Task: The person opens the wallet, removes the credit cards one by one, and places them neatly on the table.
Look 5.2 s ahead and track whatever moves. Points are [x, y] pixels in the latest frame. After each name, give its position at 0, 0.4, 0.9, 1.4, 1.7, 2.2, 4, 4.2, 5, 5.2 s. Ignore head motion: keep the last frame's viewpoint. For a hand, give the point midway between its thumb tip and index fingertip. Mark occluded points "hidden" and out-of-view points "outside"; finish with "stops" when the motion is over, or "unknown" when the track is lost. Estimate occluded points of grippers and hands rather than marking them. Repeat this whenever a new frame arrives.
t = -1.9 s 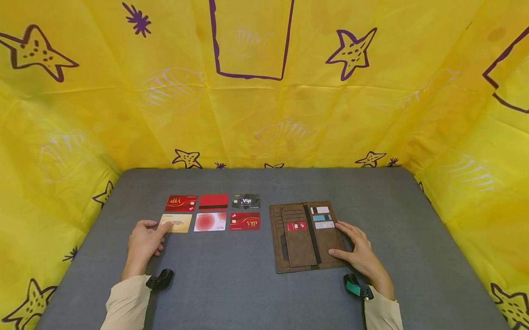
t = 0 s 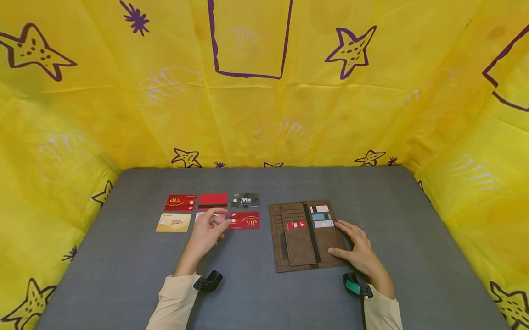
left hand: [225, 218] [246, 221] [267, 226] [282, 227] [286, 227] [288, 227] [287, 223] [288, 225] [287, 223] [286, 220]

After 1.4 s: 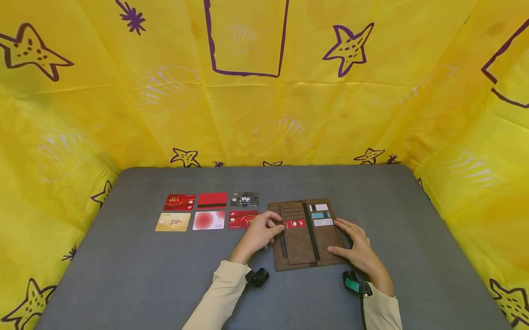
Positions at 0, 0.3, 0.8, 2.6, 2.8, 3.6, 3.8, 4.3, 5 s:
left hand: [281, 226] [285, 226] [287, 225] [286, 222] [287, 224] [286, 221] [285, 219] [286, 221] [281, 212]

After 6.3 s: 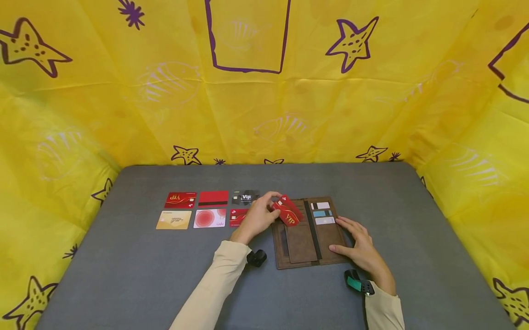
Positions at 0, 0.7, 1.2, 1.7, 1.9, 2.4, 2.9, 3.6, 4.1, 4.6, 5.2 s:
red VIP card: [287, 211] [282, 212] [278, 215] [272, 222] [269, 226] [257, 233] [245, 238] stops
left hand: [278, 205] [272, 206] [266, 211] [259, 219] [256, 223] [243, 236] [231, 241] stops

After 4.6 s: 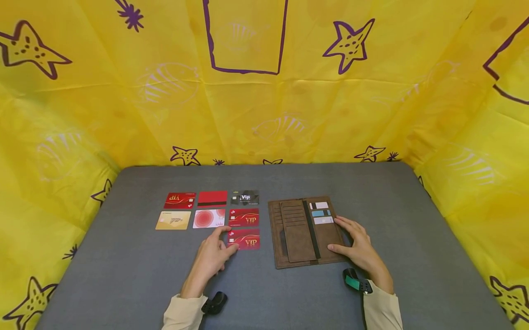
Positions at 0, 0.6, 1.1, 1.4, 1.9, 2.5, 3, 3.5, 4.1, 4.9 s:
left hand: [231, 239] [230, 237] [240, 234] [250, 230] [268, 217] [286, 208] [295, 206] [304, 205] [308, 205] [311, 206]

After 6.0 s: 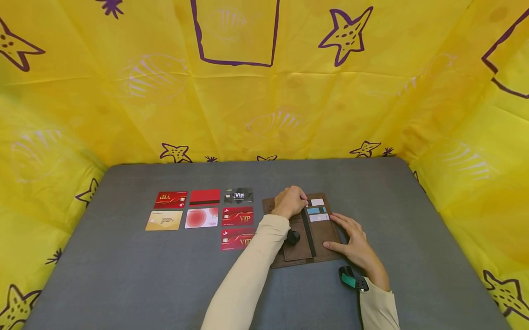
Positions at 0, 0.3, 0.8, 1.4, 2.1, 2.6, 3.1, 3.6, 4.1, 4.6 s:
white card with black magnetic stripe: [315, 203] [315, 202] [315, 202] [314, 200] [313, 199] [313, 199] [313, 197] [308, 187] [299, 191] [290, 196]
left hand: [306, 202] [306, 202] [307, 203] [306, 199] [306, 198] [307, 198] [306, 197] [297, 182] [292, 184] [281, 190]

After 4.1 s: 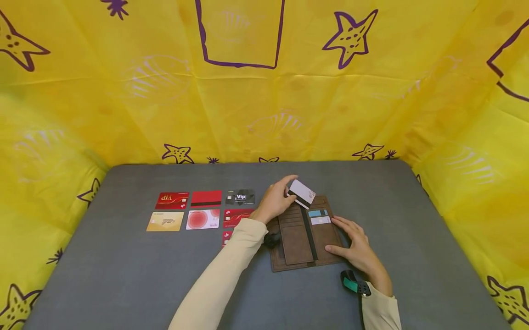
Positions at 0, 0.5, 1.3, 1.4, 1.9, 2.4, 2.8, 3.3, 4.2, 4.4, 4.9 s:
white card with black magnetic stripe: [301, 193] [292, 198] [284, 214] [281, 216] [268, 223] [246, 224] [228, 225] [213, 229] [199, 242] stops
left hand: [294, 187] [283, 192] [273, 211] [271, 213] [255, 221] [233, 223] [214, 224] [198, 229] [183, 241] stops

